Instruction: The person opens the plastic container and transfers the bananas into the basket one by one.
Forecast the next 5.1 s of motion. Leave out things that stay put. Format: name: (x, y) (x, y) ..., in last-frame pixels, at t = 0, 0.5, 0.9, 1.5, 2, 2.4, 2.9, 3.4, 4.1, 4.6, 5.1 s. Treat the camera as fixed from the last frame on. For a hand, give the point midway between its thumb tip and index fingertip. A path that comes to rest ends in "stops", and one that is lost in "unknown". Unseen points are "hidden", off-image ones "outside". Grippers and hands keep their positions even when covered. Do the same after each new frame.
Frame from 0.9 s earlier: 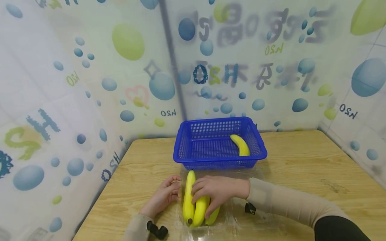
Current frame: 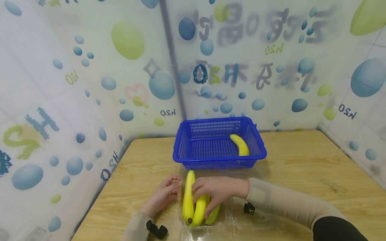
small yellow banana: (202, 202) (203, 200) (203, 199) (204, 199) (206, 198) (207, 197) (207, 192) (209, 187) (212, 175) (213, 169) (215, 164)
right hand: (196, 211) (198, 210) (198, 209) (199, 207) (202, 206) (203, 203) (204, 200) (205, 193) (208, 181) (209, 175) (210, 170)

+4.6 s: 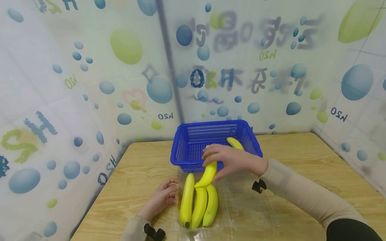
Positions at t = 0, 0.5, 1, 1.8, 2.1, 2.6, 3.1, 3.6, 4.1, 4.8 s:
small yellow banana: (210, 170) (212, 165) (213, 162) (216, 155) (217, 153) (220, 150) (223, 148) (224, 148) (225, 149) (229, 151)
right hand: (207, 176) (207, 171) (209, 168) (210, 161) (212, 159) (214, 156) (216, 154) (217, 153) (217, 153) (219, 156)

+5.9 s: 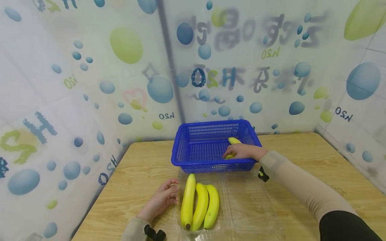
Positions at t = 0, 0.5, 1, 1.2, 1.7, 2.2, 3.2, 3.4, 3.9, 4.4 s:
right hand: (222, 161) (223, 160) (224, 160) (224, 160) (224, 159) (220, 149) (191, 189) (187, 195) (184, 200) (183, 202)

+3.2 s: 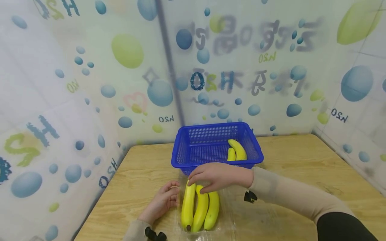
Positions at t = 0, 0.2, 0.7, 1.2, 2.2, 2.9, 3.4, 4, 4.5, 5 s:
right hand: (192, 190) (188, 196) (185, 201) (184, 203) (184, 204) (184, 205) (184, 205) (184, 204) (184, 203) (183, 199)

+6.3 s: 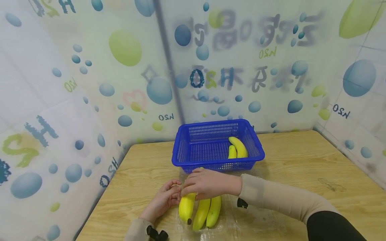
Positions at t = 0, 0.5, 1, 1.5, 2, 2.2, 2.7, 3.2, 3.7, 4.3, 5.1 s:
large yellow banana with a dark tip: (189, 195) (189, 193) (189, 189) (190, 185) (191, 179) (191, 175) (193, 167) (195, 158) (194, 154) (195, 144) (196, 134)
right hand: (185, 198) (185, 197) (185, 192) (186, 187) (188, 179) (188, 178) (189, 169) (190, 160) (190, 155) (190, 146) (191, 138)

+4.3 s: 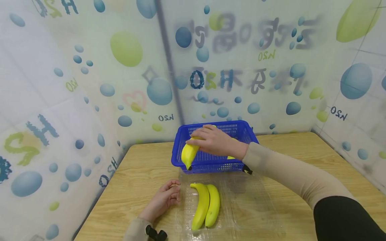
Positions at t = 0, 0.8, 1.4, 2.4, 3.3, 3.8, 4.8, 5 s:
large yellow banana with a dark tip: (195, 144) (196, 134) (197, 131) (197, 127) (198, 126) (198, 126) (195, 129) (195, 131)
right hand: (190, 146) (191, 138) (192, 134) (193, 129) (192, 128) (193, 129) (190, 131) (189, 132)

